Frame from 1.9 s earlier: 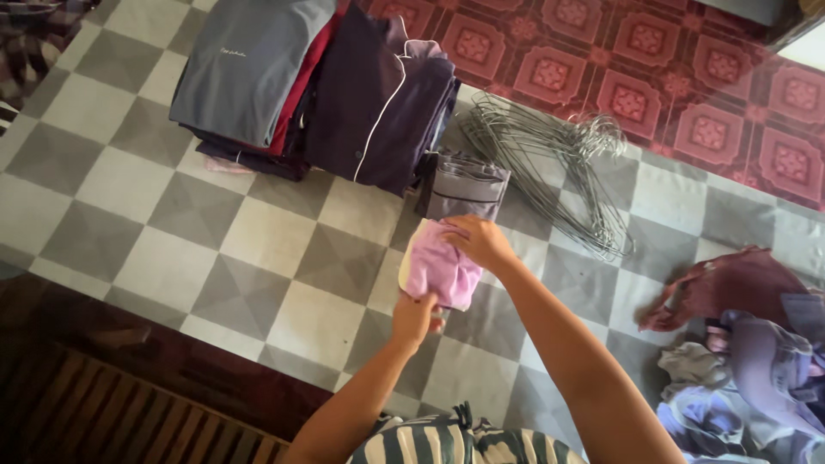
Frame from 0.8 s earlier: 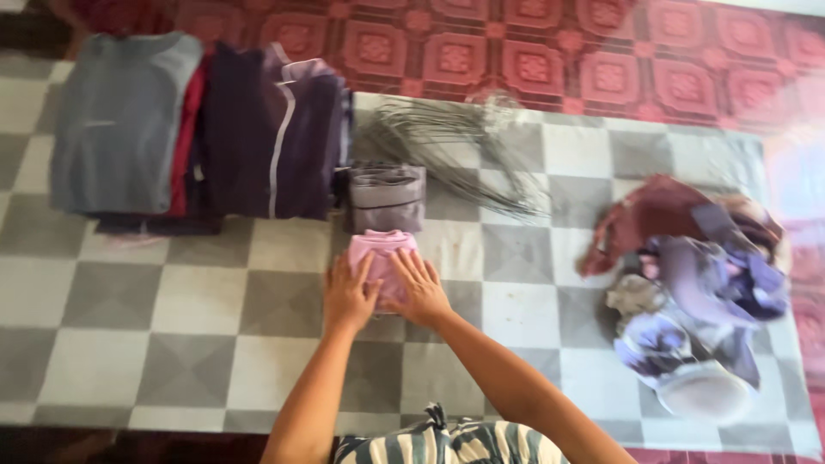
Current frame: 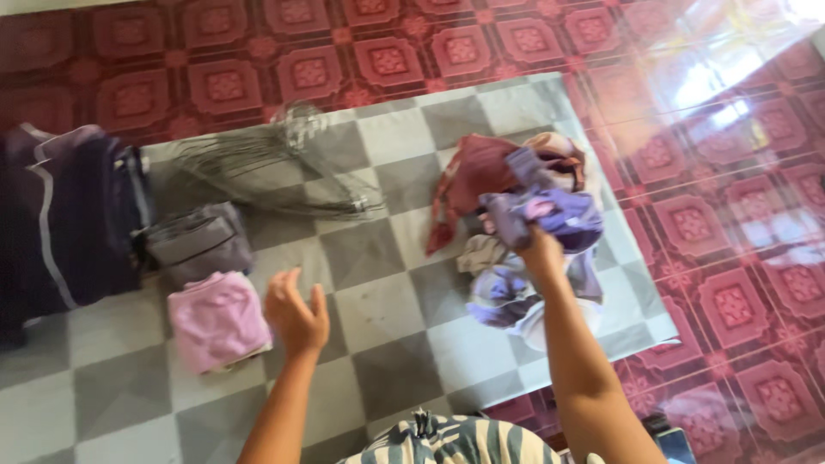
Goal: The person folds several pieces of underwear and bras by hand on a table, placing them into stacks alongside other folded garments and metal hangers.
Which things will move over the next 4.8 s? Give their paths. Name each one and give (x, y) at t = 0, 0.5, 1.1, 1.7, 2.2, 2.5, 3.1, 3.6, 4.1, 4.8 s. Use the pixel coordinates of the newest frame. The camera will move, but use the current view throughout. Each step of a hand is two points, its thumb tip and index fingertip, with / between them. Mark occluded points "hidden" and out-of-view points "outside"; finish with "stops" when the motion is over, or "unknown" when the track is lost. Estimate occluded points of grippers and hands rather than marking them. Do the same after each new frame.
purple bra: (541, 217) (435, 236) (426, 260) stops
salmon-pink underwear: (478, 217) (478, 217) (471, 213) (423, 297) (352, 344) (369, 303) (349, 367) (366, 354) (359, 287) (375, 358)
left hand: (318, 289)/(295, 273) (404, 271)/(379, 266) (384, 283)/(384, 280) (428, 315)/(423, 293) (249, 362)/(235, 364) (327, 367)/(308, 367) (380, 337)/(366, 321) (337, 321)/(342, 304) (252, 315)/(252, 310) (290, 381)/(274, 367)
right hand: (511, 242)/(525, 222) (448, 281)/(438, 272) (478, 231)/(490, 237) (448, 301)/(433, 286) (429, 268)/(417, 263) (426, 261)/(426, 227) (383, 326)/(406, 320) (406, 295)/(390, 277) (443, 258)/(441, 249) (451, 339)/(440, 319)

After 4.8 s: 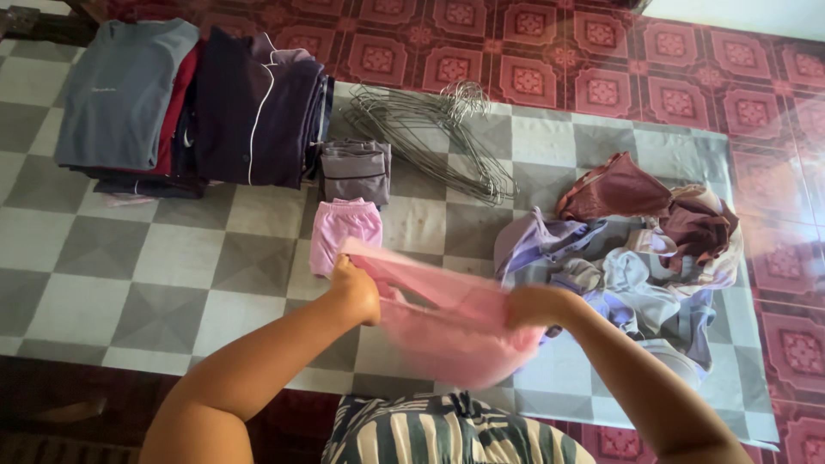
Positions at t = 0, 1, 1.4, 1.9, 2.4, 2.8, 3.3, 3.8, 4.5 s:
purple bra: (535, 255) (532, 289) (591, 258) (594, 273) stops
salmon-pink underwear: (445, 320) (425, 300) (426, 298) (431, 286) (469, 208) (476, 238) (519, 244) (542, 292) (495, 238)
left hand: (367, 306)/(357, 290) (414, 280)/(420, 294) (421, 292)/(425, 288) (450, 256)/(450, 260) (381, 170)/(370, 165) (352, 201)/(360, 204) (375, 223)/(377, 217) (375, 225)/(386, 208) (373, 249)/(382, 240)
right hand: (511, 339)/(505, 319) (494, 346)/(481, 327) (561, 293)/(579, 289) (471, 268)/(460, 288) (603, 212)/(624, 191) (599, 260)/(607, 238) (671, 255)/(687, 240) (680, 311)/(687, 309) (621, 309)/(622, 295)

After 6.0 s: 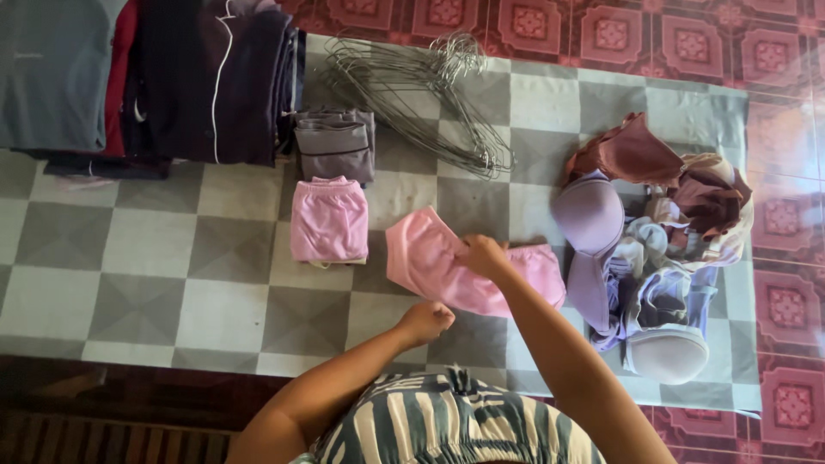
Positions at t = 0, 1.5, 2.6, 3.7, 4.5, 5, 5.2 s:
salmon-pink underwear: (464, 269) (461, 247) (462, 276) (443, 267) (324, 233) (329, 223) (329, 223)
left hand: (453, 320)/(450, 322) (418, 271)/(411, 280) (422, 295)/(429, 290) (431, 278)/(427, 269) (348, 275)/(345, 270) (327, 223)/(315, 194) (325, 222)/(313, 196)
right hand: (453, 261)/(462, 244) (485, 280)/(487, 281) (477, 314)/(470, 314) (458, 258)/(473, 242) (300, 210)/(301, 187) (335, 231)/(341, 198) (334, 231)/(342, 196)

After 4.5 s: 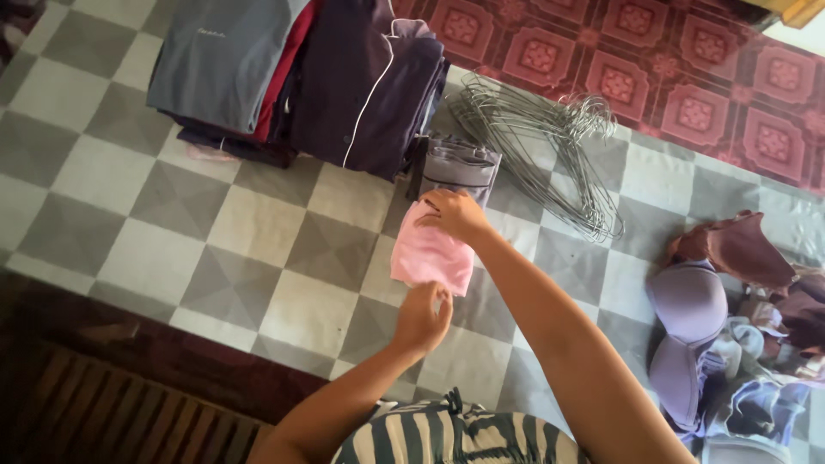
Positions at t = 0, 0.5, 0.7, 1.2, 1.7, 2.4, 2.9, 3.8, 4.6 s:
salmon-pink underwear: (433, 251) (449, 244) stops
white underwear: (735, 344) (735, 344) (735, 344) (735, 344) (727, 343) (627, 338) (586, 334) (567, 364) (575, 320)
left hand: (448, 299)/(443, 293) (436, 242)/(434, 211) (431, 239)/(429, 212) (405, 226)/(382, 196) (575, 276)/(574, 257) (571, 321)/(561, 315) (531, 300)/(530, 273) (588, 368)/(548, 370) (477, 267)/(471, 245)
right hand: (418, 223)/(423, 201) (436, 250)/(452, 219) (433, 249)/(451, 216) (592, 303)/(608, 288) (713, 362)/(711, 363) (617, 359)/(618, 337) (645, 388)/(654, 372) (600, 363)/(589, 342) (721, 335)/(701, 326)

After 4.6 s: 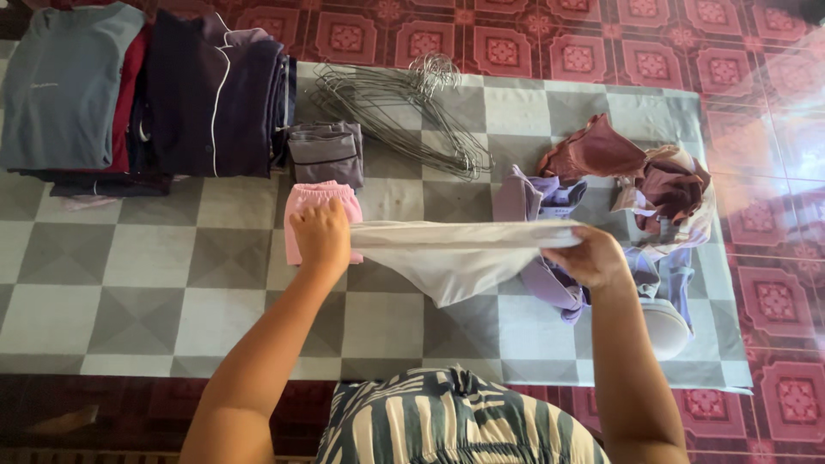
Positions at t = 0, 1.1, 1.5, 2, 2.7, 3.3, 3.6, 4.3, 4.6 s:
white underwear: (454, 254) (460, 264) (472, 260) (468, 265) (469, 209) (433, 293) (428, 270) stops
left hand: (352, 234)/(338, 216) (386, 223)/(389, 221) (361, 265)/(391, 233) (339, 257)/(354, 244) (332, 197)/(348, 191) (341, 325)/(350, 324) (339, 248)/(342, 243) (360, 230)/(358, 230) (360, 231)/(359, 231)
right hand: (578, 225)/(561, 224) (554, 241)/(543, 246) (611, 244)/(602, 236) (622, 262)/(601, 251) (634, 219)/(634, 210) (527, 321)/(527, 317) (517, 258)/(515, 251) (445, 247)/(444, 234) (439, 251)/(439, 246)

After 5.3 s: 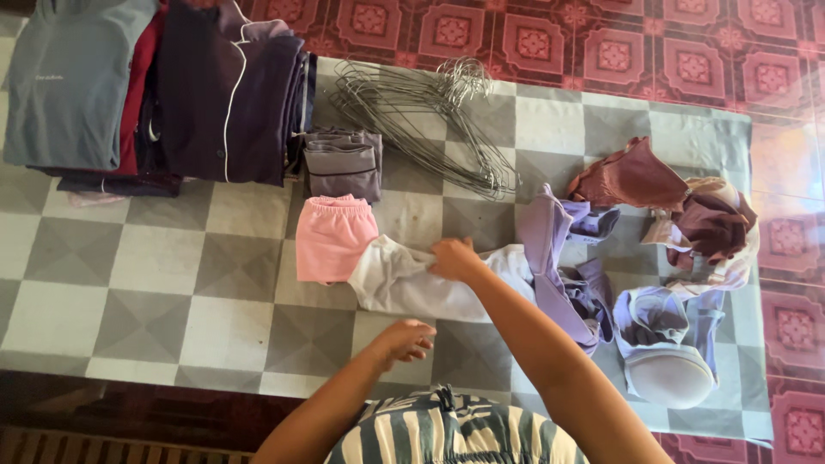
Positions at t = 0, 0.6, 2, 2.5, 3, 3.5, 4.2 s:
white underwear: (436, 281) (465, 281) (465, 257) (476, 289) (490, 273) (487, 282) (399, 271)
left hand: (434, 332)/(432, 330) (439, 260)/(445, 236) (430, 346)/(452, 313) (436, 345)/(436, 320) (466, 256)/(462, 249) (477, 276)/(464, 258) (387, 290)/(376, 280)
right hand: (431, 272)/(436, 257) (483, 269)/(472, 251) (483, 334)/(475, 309) (476, 317)/(477, 315) (517, 275)/(519, 257) (500, 286)/(519, 282) (404, 231)/(413, 216)

